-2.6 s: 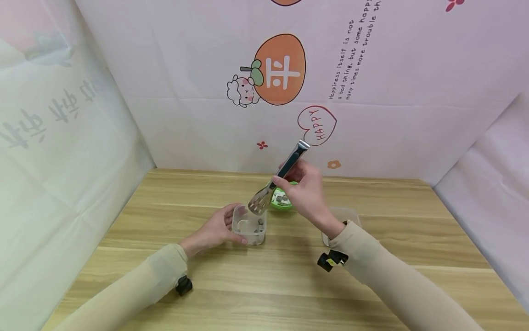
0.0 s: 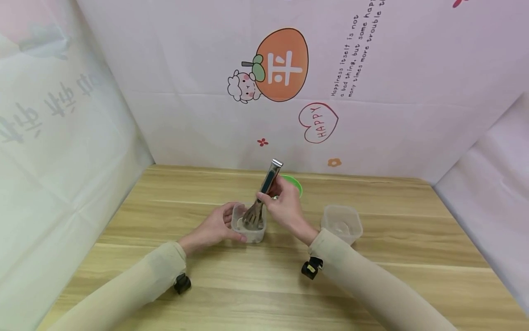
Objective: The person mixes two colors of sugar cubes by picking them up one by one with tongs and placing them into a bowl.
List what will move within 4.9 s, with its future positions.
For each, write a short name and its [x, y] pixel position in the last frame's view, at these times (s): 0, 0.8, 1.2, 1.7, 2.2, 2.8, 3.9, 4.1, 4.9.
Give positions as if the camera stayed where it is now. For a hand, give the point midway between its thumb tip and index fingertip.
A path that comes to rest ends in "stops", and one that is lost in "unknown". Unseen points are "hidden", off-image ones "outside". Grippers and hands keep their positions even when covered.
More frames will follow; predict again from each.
metal tongs with dark teal grip: [263, 195] [270, 186] [281, 177] [301, 167] [312, 165] [313, 165] [287, 173] [279, 177] [258, 197]
gray-brown sugar cube: hidden hidden [255, 209] [271, 196] [281, 196] [280, 198] hidden hidden hidden
right hand: [266, 191] [272, 183] [284, 174] [306, 161] [318, 157] [318, 160] [290, 170] [280, 176] [259, 197]

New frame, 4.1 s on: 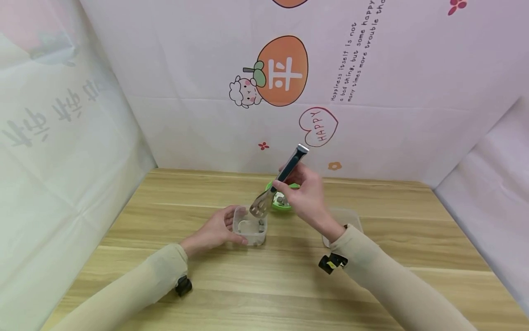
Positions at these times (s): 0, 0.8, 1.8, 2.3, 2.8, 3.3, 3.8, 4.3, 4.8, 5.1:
metal tongs with dark teal grip: [279, 180] [259, 199] [265, 196] [266, 197] [271, 189] [286, 177] [306, 168] [313, 167] stops
gray-brown sugar cube: [261, 229] hidden hidden hidden hidden [258, 209] [277, 198] [285, 200] hidden hidden
right hand: [280, 179] [260, 200] [268, 194] [269, 194] [275, 187] [291, 174] [311, 163] [318, 161] stops

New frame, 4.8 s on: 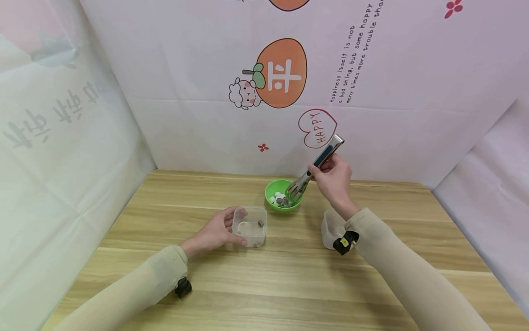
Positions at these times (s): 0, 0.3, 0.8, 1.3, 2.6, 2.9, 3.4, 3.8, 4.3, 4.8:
metal tongs with dark teal grip: [314, 168] [314, 167] [301, 170] [280, 182] [258, 202] [258, 201] [263, 200] [264, 197] [264, 199] [268, 196]
right hand: [318, 164] [319, 163] [304, 167] [283, 179] [259, 203] [258, 200] [264, 199] [267, 195] [266, 198] [270, 194]

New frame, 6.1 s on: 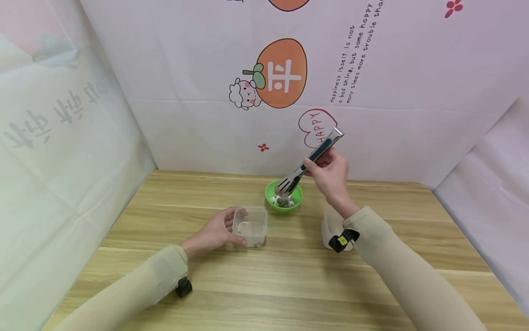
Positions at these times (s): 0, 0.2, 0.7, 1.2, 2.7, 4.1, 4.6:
metal tongs with dark teal grip: [308, 164] [311, 160] [311, 163] [312, 163] [277, 185] [260, 198] [263, 196]
right hand: [313, 158] [315, 155] [315, 157] [317, 158] [281, 182] [261, 197] [265, 193]

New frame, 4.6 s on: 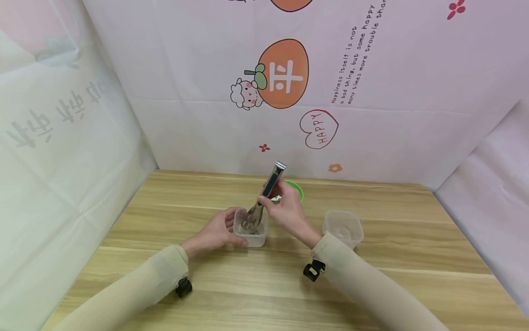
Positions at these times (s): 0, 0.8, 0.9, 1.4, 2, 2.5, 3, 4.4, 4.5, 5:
metal tongs with dark teal grip: [264, 197] [261, 199] [262, 199] [263, 199] [277, 185] [301, 169] [305, 166] [299, 169] [296, 171] [287, 180]
gray-brown sugar cube: hidden hidden hidden hidden [252, 215] [274, 198] [282, 193] hidden hidden hidden
right hand: [266, 193] [263, 196] [264, 196] [265, 196] [281, 180] [303, 164] [308, 162] [302, 164] [299, 166] [291, 176]

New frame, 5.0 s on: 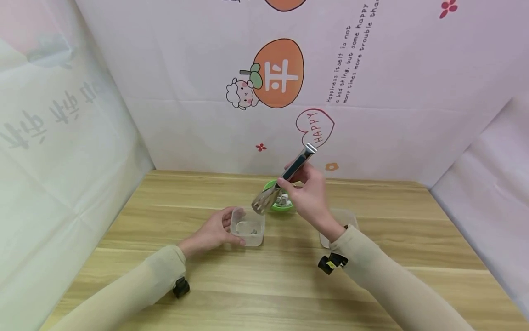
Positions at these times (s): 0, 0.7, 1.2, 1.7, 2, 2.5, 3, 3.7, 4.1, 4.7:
metal tongs with dark teal grip: [283, 179] [269, 187] [261, 198] [261, 199] [261, 198] [262, 200] [265, 196] [283, 178] [299, 172] [307, 170]
gray-brown sugar cube: [254, 232] [254, 232] hidden hidden hidden hidden hidden [256, 212] [271, 202] [279, 202]
right hand: [287, 175] [272, 186] [263, 196] [262, 200] [263, 198] [263, 200] [267, 195] [286, 175] [302, 168] [313, 165]

